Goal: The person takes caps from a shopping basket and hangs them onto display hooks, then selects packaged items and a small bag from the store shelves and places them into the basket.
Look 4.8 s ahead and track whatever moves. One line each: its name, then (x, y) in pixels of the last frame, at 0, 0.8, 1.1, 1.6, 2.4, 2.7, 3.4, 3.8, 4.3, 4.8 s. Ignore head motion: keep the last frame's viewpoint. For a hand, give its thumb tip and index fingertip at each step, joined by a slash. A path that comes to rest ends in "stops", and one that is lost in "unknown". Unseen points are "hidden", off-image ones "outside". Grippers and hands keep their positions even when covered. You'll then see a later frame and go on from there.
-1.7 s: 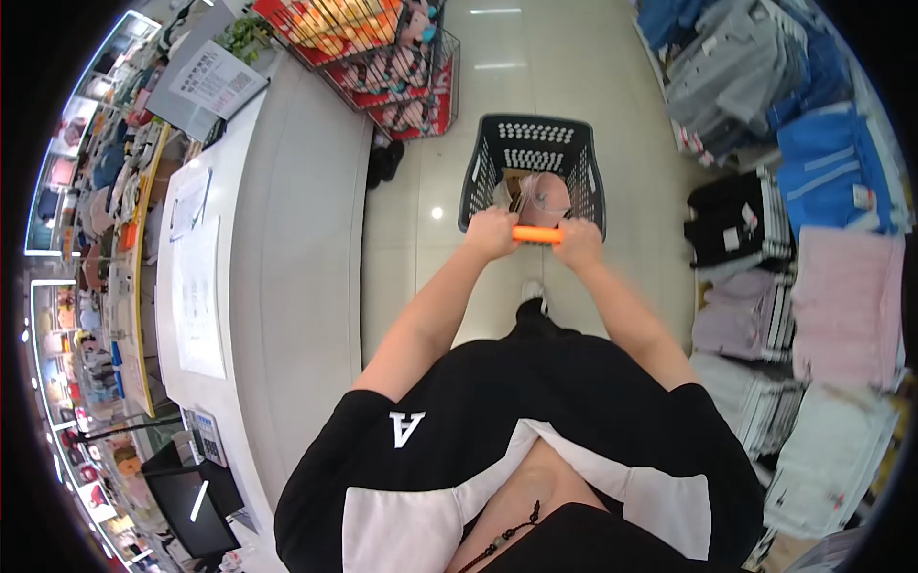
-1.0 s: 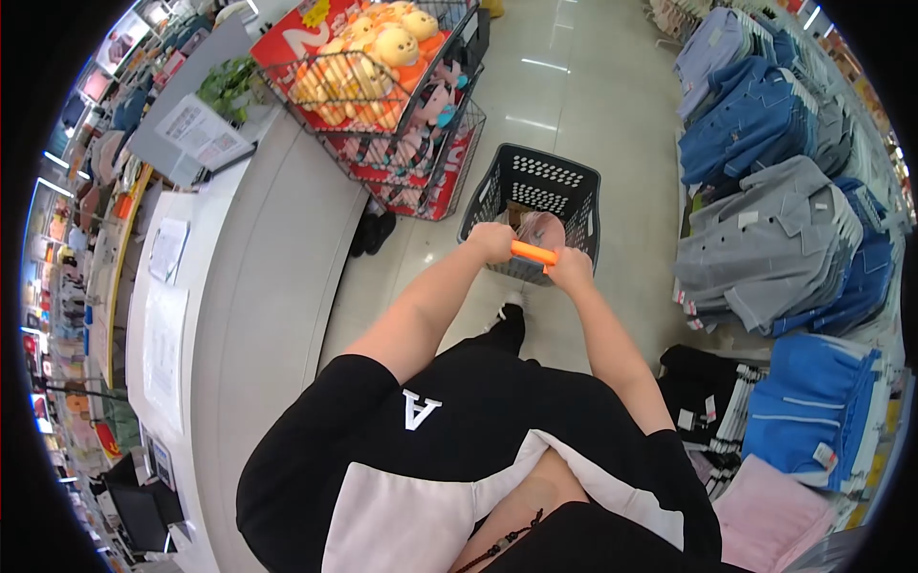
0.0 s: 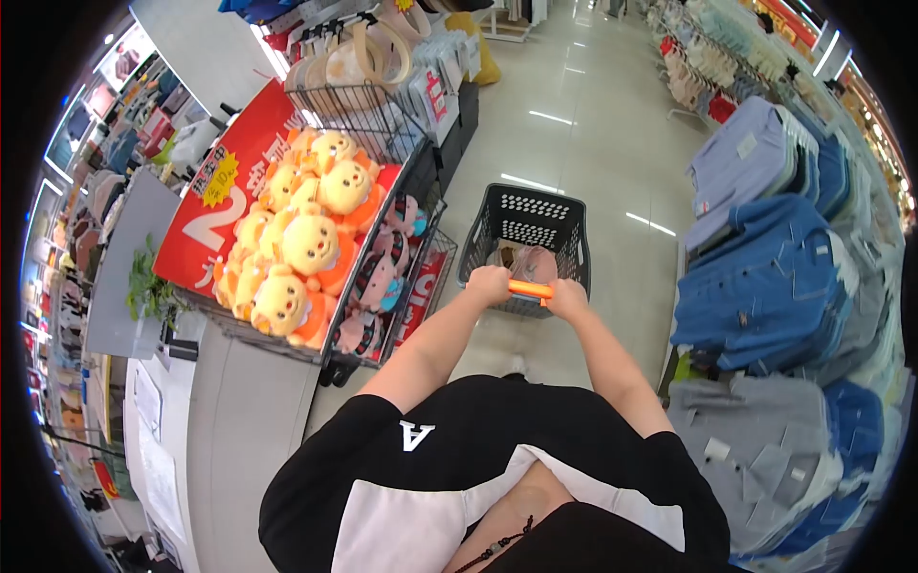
black shopping basket with orange handle: (528, 244) (547, 123) (548, 96) (546, 70) (535, 52) (530, 48) (546, 74) (546, 78) (536, 64) (528, 91)
salmon pink cap: (535, 265) (535, 265) (535, 265) (535, 265) (535, 265) (535, 265) (535, 265) (535, 265) (535, 265) (507, 98)
left hand: (507, 293)/(505, 285) (530, 151)/(528, 148) (536, 117)/(535, 117) (542, 84)/(539, 84) (545, 65)/(541, 64) (539, 60)/(535, 58) (533, 77)/(530, 79) (522, 85)/(519, 88) (523, 85)/(520, 83) (509, 107)/(509, 108)
right hand: (547, 298)/(551, 294) (560, 158)/(564, 154) (566, 125)/(568, 124) (567, 91)/(568, 91) (563, 65)/(564, 64) (557, 62)/(558, 61) (604, 57)/(600, 57) (601, 55)/(603, 54) (577, 37)/(575, 34) (519, 104)/(517, 103)

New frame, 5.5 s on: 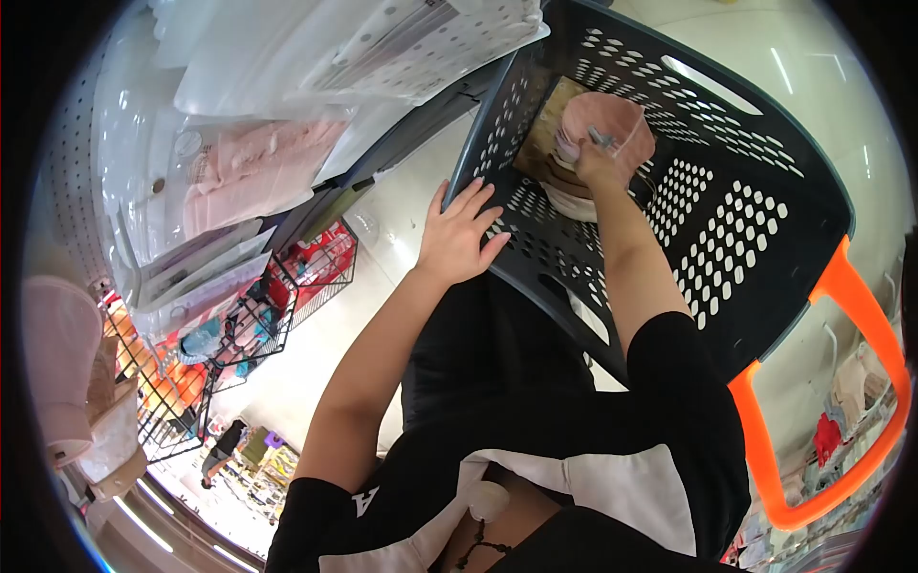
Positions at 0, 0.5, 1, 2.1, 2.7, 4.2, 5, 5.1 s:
black shopping basket with orange handle: (645, 193) (693, 261) hidden hidden hidden hidden hidden hidden
salmon pink cap: (608, 129) (656, 135) hidden hidden hidden hidden hidden hidden
light pink cap: (569, 148) (628, 153) hidden hidden hidden hidden hidden hidden
left hand: (506, 236)/(500, 211) (508, 288)/(499, 256) unknown
right hand: (581, 159)/(582, 144) (648, 200)/(650, 186) unknown

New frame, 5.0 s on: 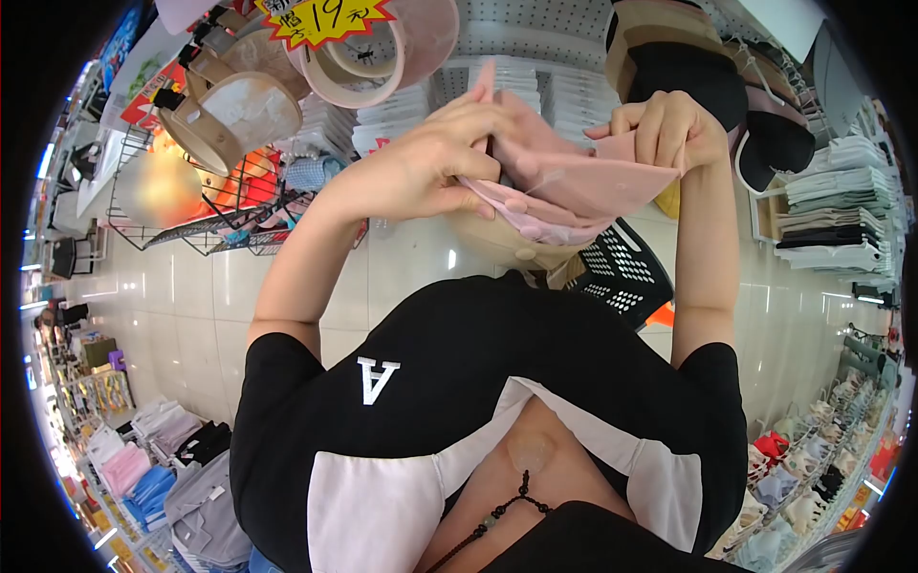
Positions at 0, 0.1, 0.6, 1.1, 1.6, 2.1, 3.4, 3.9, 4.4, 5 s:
salmon pink cap: (581, 169) (568, 181) (455, 138) (513, 165) (510, 79) (513, 64) (503, 42) stops
salmon pink cap: (528, 209) (526, 217) (522, 216) (503, 211) (506, 221) (509, 220) (491, 193) (497, 183) (511, 190) (511, 185)
light pink cap: (538, 229) (539, 236) (529, 231) (520, 225) (521, 236) (526, 237) (510, 208) (523, 197) (528, 210) (549, 229)
khaki cap: (512, 246) (511, 252) (490, 256) (496, 255) (503, 269) (507, 268) (519, 255) (523, 248) (525, 258) (534, 266)
left hand: (485, 206)/(486, 185) (486, 221)/(496, 197) (496, 234)/(511, 203) (479, 242)/(469, 213) (478, 259)/(474, 234) (488, 261)/(485, 230) (497, 231)/(482, 206) (511, 217)/(503, 184) (510, 228)/(492, 207) (508, 244)/(487, 229)
right hand: (687, 182)/(671, 177) (659, 177)/(645, 167) (520, 185)/(519, 181) (541, 119)/(548, 127) outside outside (521, 196)/(529, 200) (530, 169)/(527, 186) (526, 182)/(525, 187) (536, 134)/(533, 144)

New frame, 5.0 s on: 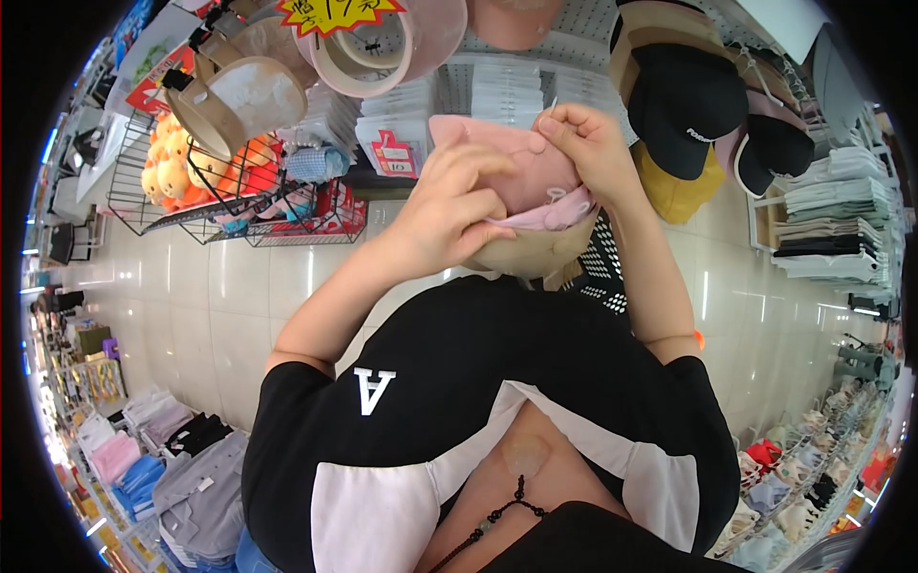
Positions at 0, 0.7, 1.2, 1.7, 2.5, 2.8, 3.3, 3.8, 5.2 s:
salmon pink cap: (516, 162) (515, 66) (511, 51) (517, 54) (503, 13) stops
light pink cap: (549, 215) (526, 198) (512, 185) (506, 177) (485, 133) (494, 134) (497, 137) (500, 144) (517, 60)
khaki cap: (534, 251) (512, 248) (506, 244) (501, 239) (499, 206) (504, 209) (501, 210) (503, 213) (501, 223)
left hand: (509, 228)/(489, 212) (495, 229)/(476, 213) (485, 219)/(466, 204) (482, 209)/(460, 197) (468, 158)/(446, 152) (474, 147)/(464, 141) (484, 162)/(471, 159) (482, 176)/(470, 166) (443, 197)/(431, 183)
right hand: (539, 126)/(535, 135) outside outside outside (536, 109)/(528, 126) (538, 126)/(545, 148) (524, 122)/(519, 137) (529, 118)/(520, 123) outside

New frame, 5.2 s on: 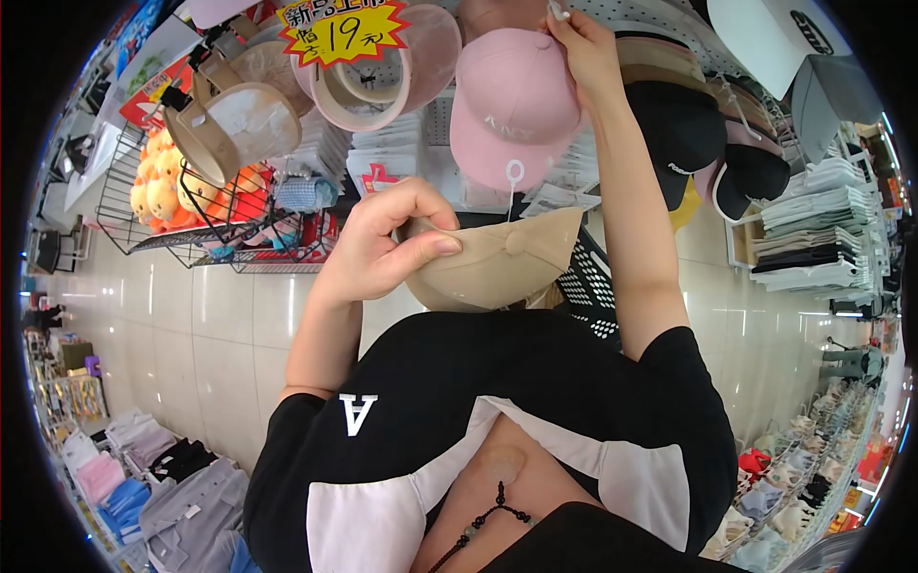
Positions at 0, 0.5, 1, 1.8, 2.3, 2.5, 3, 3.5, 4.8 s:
black shopping basket with orange handle: (585, 286) (585, 286) (585, 286) (585, 286) (585, 286) (585, 286) (588, 296) (570, 289) (615, 325)
light pink cap: (514, 105) (512, 51) (523, 56) (523, 56) hidden hidden hidden hidden hidden
khaki cap: (495, 262) (497, 239) (499, 225) (509, 105) (514, 73) stops
beige cap with black lettering: hidden hidden hidden (532, 291) (532, 291) (532, 291) (532, 291) (529, 287) (533, 205)
brown cap: hidden hidden hidden hidden hidden hidden (548, 293) hidden (523, 272)
cream mesh cap: hidden hidden hidden hidden hidden hidden (544, 301) hidden (561, 331)
left hand: (453, 245)/(441, 231) (464, 211)/(452, 201) (491, 191)/(479, 182) (464, 196)/(463, 161) (497, 213)/(501, 192) (526, 235)/(529, 222) (523, 300)/(520, 297) (528, 302)/(524, 300) (487, 202)/(486, 227)
right hand: (550, 18)/(542, 25) (563, 3)/(562, 6) (540, 140)/(531, 148) (556, 22)/(550, 35) (566, 6)/(572, 7) (625, 158)/(624, 157) (542, 329)/(553, 323) (512, 302)/(514, 294) (602, 311)/(608, 236)

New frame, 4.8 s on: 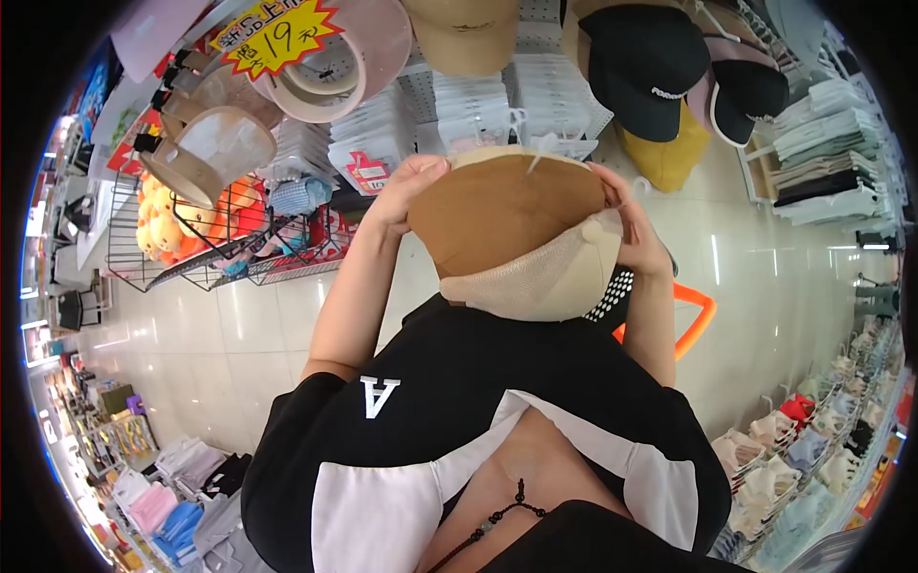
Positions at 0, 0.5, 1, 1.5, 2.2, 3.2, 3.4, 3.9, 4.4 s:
beige cap with black lettering: (495, 153) (482, 165) (529, 172) (476, 126) (477, 66) (455, 32) stops
brown cap: (505, 172) (484, 190) (480, 191) (475, 160) (476, 173) (497, 185) (491, 192) (502, 199) (474, 83)
brown cap: (495, 225) (481, 241) (469, 238) (463, 205) (481, 216) (486, 218) (480, 226) (487, 239) (478, 190)
cream mesh cap: (545, 282) (536, 288) (514, 284) (503, 261) (524, 267) (522, 246) (522, 248) (527, 268) (519, 250)
left hand: (444, 161)/(451, 186) (430, 169)/(446, 181) (507, 154)/(511, 157) (470, 76)/(468, 85) outside (496, 162)/(491, 171) (494, 173)/(489, 183) (496, 179)/(495, 190) (473, 36)/(472, 46)
right hand: (593, 255)/(587, 172) (592, 279)/(567, 188) (576, 264)/(567, 212) (556, 245)/(570, 199) (570, 257)/(577, 217) (568, 232)/(568, 195) (558, 218)/(554, 174) (562, 238)/(571, 210) (580, 232)/(594, 203)

